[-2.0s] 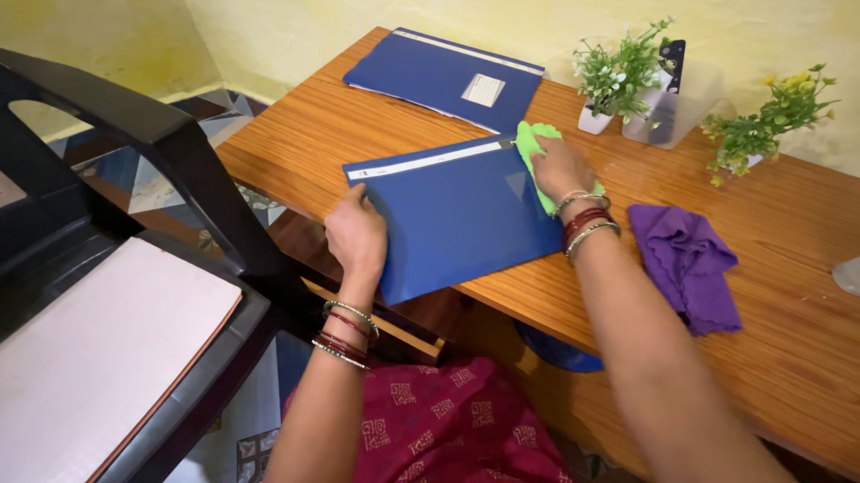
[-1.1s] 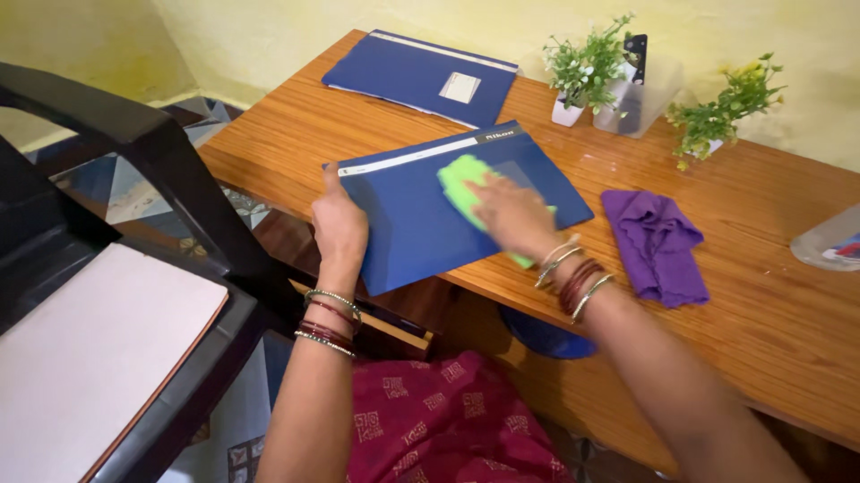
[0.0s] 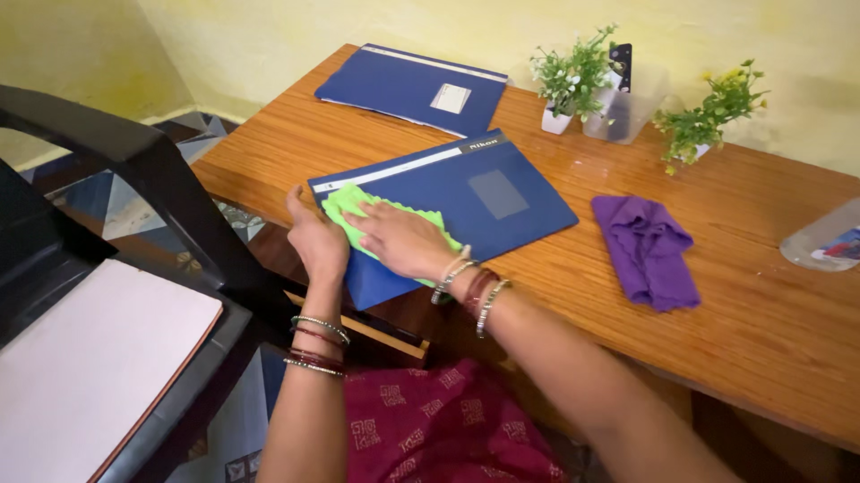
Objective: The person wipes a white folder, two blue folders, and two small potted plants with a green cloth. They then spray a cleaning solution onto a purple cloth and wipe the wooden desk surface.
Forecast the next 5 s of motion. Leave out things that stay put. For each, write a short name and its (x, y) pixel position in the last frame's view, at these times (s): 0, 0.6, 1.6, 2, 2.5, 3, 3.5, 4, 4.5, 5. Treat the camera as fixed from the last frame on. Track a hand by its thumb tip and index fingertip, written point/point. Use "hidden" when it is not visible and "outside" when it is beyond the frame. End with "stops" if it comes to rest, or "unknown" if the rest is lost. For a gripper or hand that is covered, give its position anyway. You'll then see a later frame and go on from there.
green cloth: (376, 225) (530, 170) (496, 152) (486, 184) (367, 234) (373, 219) (539, 133) (581, 128) (364, 197) (501, 148)
blue folder with clear pocket: (441, 215) (439, 213) (430, 220) (434, 215) (425, 213) (428, 197) (435, 118) (421, 213) (430, 216) (419, 210)
left hand: (328, 211)/(294, 186) (322, 207)/(309, 189) (329, 208)/(319, 207) (326, 212)/(318, 209) (313, 212)/(294, 193) (292, 202)/(327, 194) (324, 193)/(346, 190) (341, 222)/(338, 214) (343, 235)/(326, 231) (337, 229)/(326, 226)
right hand: (360, 242)/(342, 215) (516, 173)/(510, 150) (483, 151)/(482, 134) (472, 188)/(464, 169) (347, 272)/(339, 222) (378, 224)/(359, 208) (533, 87)/(572, 66) (560, 137)/(588, 114) (361, 216)/(339, 186) (491, 146)/(489, 126)

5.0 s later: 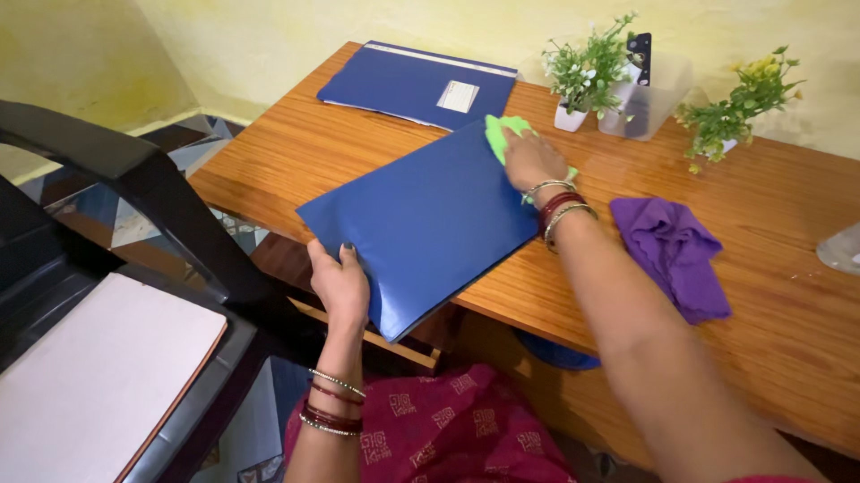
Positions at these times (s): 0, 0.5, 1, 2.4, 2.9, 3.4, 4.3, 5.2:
green cloth: (519, 150) (410, 193) (471, 193) (444, 198) (471, 149) (373, 204) (378, 210) (461, 164)
blue folder with clear pocket: (433, 221) (439, 227) (438, 227) (437, 228) (434, 225) (436, 221) (432, 206) (427, 203)
left hand: (347, 244)/(335, 240) (349, 243)/(331, 236) (348, 244)/(332, 239) (347, 245)/(334, 238) (348, 242)/(336, 233) (300, 229)/(331, 217) (346, 236)/(340, 233) (354, 244)/(340, 239)
right hand: (508, 149)/(506, 127) (403, 216)/(384, 183) (460, 213)/(445, 190) (451, 221)/(429, 199) (463, 169)/(451, 144) (381, 225)/(350, 210) (372, 230)/(351, 204) (456, 189)/(439, 158)

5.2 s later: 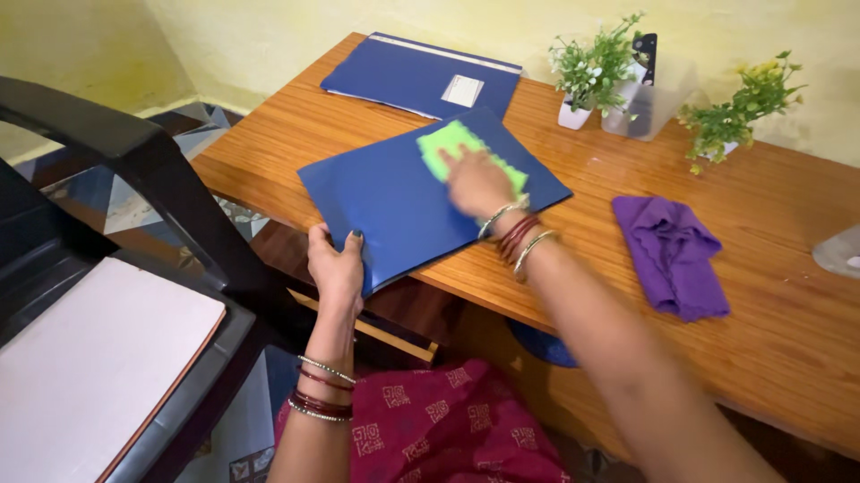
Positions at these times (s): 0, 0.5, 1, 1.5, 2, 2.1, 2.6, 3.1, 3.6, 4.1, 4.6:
green cloth: (465, 157) (386, 154) (522, 134) (388, 198) (506, 134) (504, 132) (366, 169) (407, 222) (512, 63) (472, 186) (140, 371)
blue folder with clear pocket: (430, 195) (435, 200) (438, 190) (434, 190) (434, 196) (433, 199) (430, 196) (433, 189) (469, 54) (384, 95) (27, 314)
left hand: (356, 233)/(341, 228) (356, 232)/(341, 225) (357, 229)/(343, 225) (347, 226)/(343, 220) (347, 227)/(343, 223) (349, 226)/(343, 223) (337, 224)/(343, 223) (344, 220)/(344, 211) (388, 199)/(394, 204) (278, 246)/(235, 216) outside
right hand: (459, 182)/(442, 150) (379, 172)/(357, 143) (509, 137)/(505, 119) (377, 219)/(357, 191) (491, 145)/(484, 121) (489, 139)/(486, 115) (362, 194)/(342, 171) (417, 261)/(388, 210) (504, 56)/(540, 32) (486, 89)/(482, 68) (77, 294)/(94, 283)

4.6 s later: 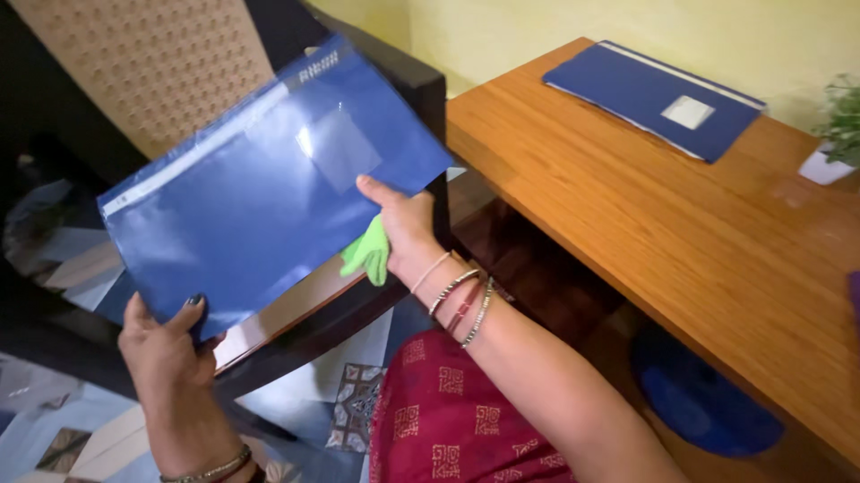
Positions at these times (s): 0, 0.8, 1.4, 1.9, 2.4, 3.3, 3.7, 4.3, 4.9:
green cloth: (368, 250) (454, 201) (720, 117) (708, 135) (711, 137) (710, 134) (708, 151) (738, 169) (621, 160)
blue folder with clear pocket: (269, 195) (283, 254) stops
blue folder with white label: (654, 98) (654, 98) (654, 98) (644, 97) (650, 105) (633, 111) (617, 135) (618, 185) (627, 201)
left hand: (198, 296)/(174, 275) (276, 273)/(244, 254) (607, 175)/(598, 128) (617, 130)/(592, 75) (593, 97)/(559, 76) (584, 115)/(570, 101) (587, 161)/(556, 146) (587, 173)/(560, 139) (569, 197)/(560, 169)
right hand: (360, 178)/(364, 176) (450, 193)/(467, 178) (709, 125)/(729, 100) (666, 138)/(701, 116) (670, 144)/(701, 121) (690, 133)/(708, 121) (699, 160)/(698, 146) (731, 161)/(736, 159) (616, 167)/(614, 146)

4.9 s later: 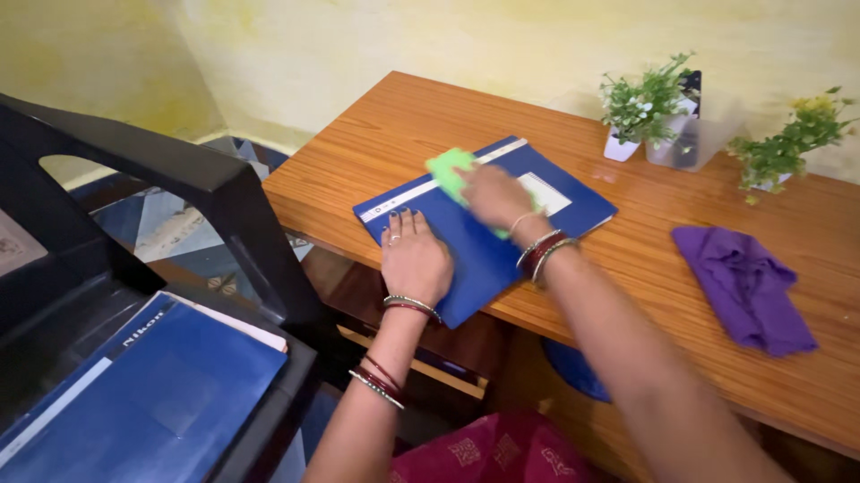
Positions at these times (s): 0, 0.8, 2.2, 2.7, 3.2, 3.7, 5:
green cloth: (465, 182) (446, 179) (483, 204) (471, 169) (522, 169) (431, 226) (465, 171)
left hand: (432, 238)/(413, 211) (428, 240)/(392, 200) (418, 221)/(395, 209) (409, 236)/(395, 213) (399, 237)/(391, 207) (397, 231)/(373, 208) (391, 241)/(368, 216)
right hand: (463, 191)/(454, 170) (442, 191)/(422, 172) (476, 216)/(461, 195) (464, 168)/(449, 150) (515, 169)/(503, 147) (422, 240)/(403, 222) (464, 169)/(444, 152)

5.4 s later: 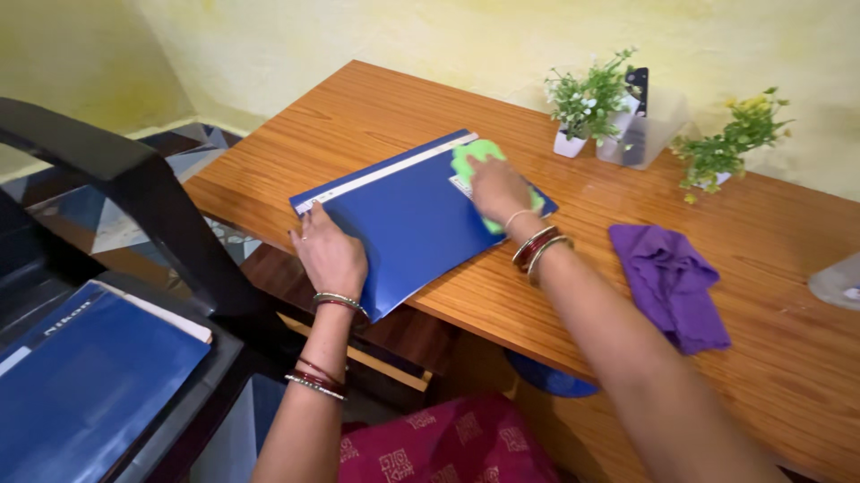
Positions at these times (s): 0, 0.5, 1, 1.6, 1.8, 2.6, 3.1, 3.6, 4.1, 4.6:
green cloth: (484, 174) (365, 231) (435, 165) (363, 268) (357, 239) (588, 132) (471, 155) (390, 192) (536, 163) (342, 217)
blue folder with white label: (419, 217) (422, 213) (420, 209) (421, 207) (423, 201) (464, 178) (433, 223) (443, 223) (434, 224) (445, 227)
left hand: (337, 231)/(312, 201) (336, 247)/(304, 228) (375, 268)/(381, 279) (299, 257)/(358, 266) (301, 245)/(352, 252) (379, 236)/(382, 224) (358, 246)/(359, 245) (359, 253)/(355, 246) stops
right hand: (474, 174)/(464, 156) (355, 248)/(338, 226) (424, 171)/(412, 152) (393, 310)/(338, 265) (378, 261)/(342, 234) (584, 125)/(602, 119) (486, 178)/(484, 145) (382, 193)/(371, 171) (530, 163)/(530, 147) (339, 223)/(320, 193)

